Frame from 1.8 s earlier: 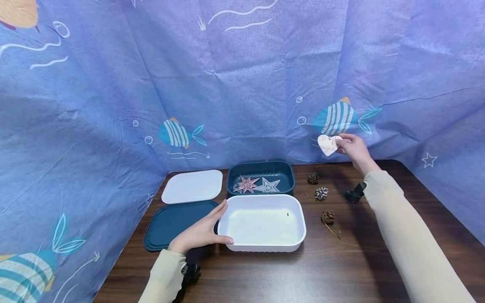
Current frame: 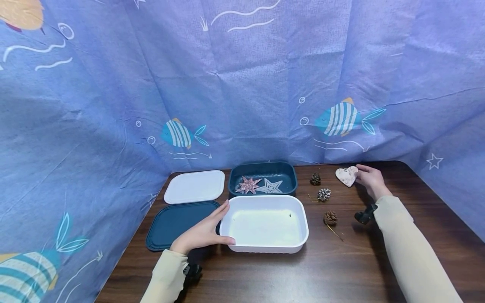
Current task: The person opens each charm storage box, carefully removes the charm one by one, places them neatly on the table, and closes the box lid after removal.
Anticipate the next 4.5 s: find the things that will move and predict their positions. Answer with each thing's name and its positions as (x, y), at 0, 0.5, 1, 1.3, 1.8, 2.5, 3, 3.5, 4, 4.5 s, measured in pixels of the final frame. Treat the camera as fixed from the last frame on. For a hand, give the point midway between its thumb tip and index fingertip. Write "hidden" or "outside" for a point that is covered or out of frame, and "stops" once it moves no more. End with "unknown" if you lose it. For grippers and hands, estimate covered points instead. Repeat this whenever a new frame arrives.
right hand: (359, 170) (360, 173) (361, 174) (363, 174) (365, 170) (336, 152) (307, 143) (277, 147) (258, 158) (256, 170)

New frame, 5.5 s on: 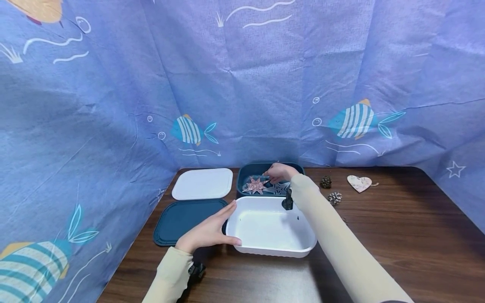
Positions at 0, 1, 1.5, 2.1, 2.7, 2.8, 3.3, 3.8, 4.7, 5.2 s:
pink glitter star charm: (257, 186) (256, 186) (256, 187) (256, 185) (265, 171) (270, 168) (298, 155) (340, 148) (393, 167) (388, 174)
right hand: (265, 175) (265, 179) (260, 180) (259, 178) (271, 165) (275, 162) (308, 148) (351, 142) (411, 164) (405, 171)

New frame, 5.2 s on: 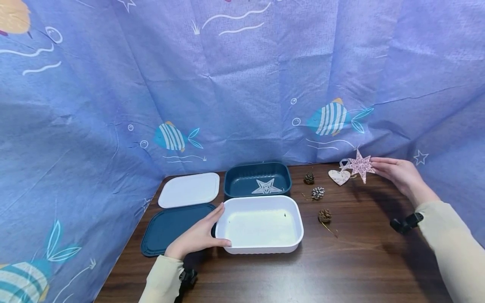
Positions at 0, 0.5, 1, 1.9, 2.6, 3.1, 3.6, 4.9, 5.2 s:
pink glitter star charm: (361, 166) (358, 175) (357, 185) (353, 195) (356, 197) (354, 196) (353, 196) (351, 198) (351, 200)
right hand: (376, 162) (371, 171) (372, 182) (366, 194) (365, 198) (364, 195) (363, 194) (360, 196) (360, 197)

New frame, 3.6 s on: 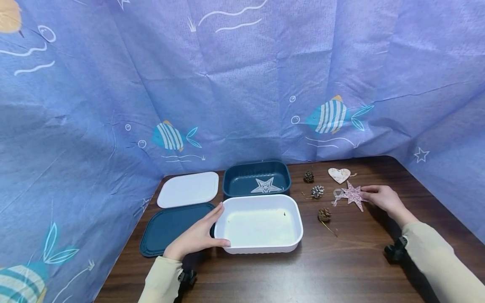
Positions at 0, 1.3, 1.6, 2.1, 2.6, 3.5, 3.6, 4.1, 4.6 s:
right hand: (363, 193) (360, 195) (360, 196) (360, 196) (362, 193) (358, 156) (354, 150) (339, 134) (318, 119)

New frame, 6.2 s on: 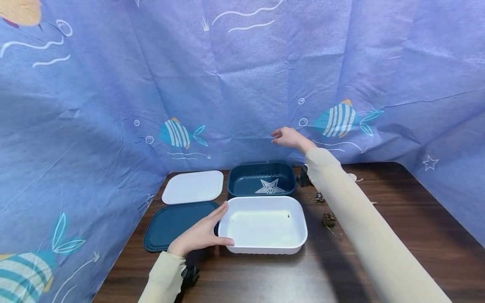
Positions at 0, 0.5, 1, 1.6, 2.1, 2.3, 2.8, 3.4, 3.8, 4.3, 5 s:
right hand: (272, 138) (269, 154) (269, 164) (269, 173) (269, 179) (268, 180) (269, 181) (274, 184) (275, 186) (274, 186) (272, 189)

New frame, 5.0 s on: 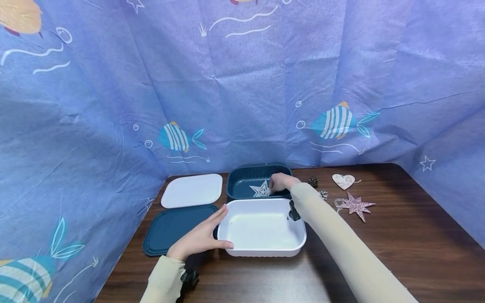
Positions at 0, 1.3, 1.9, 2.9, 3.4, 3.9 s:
white star charm: (262, 190) (257, 181) (247, 167) (238, 122) (257, 119) (300, 104)
right hand: (271, 191) (263, 176) (254, 159) (248, 115) (269, 111) (310, 99)

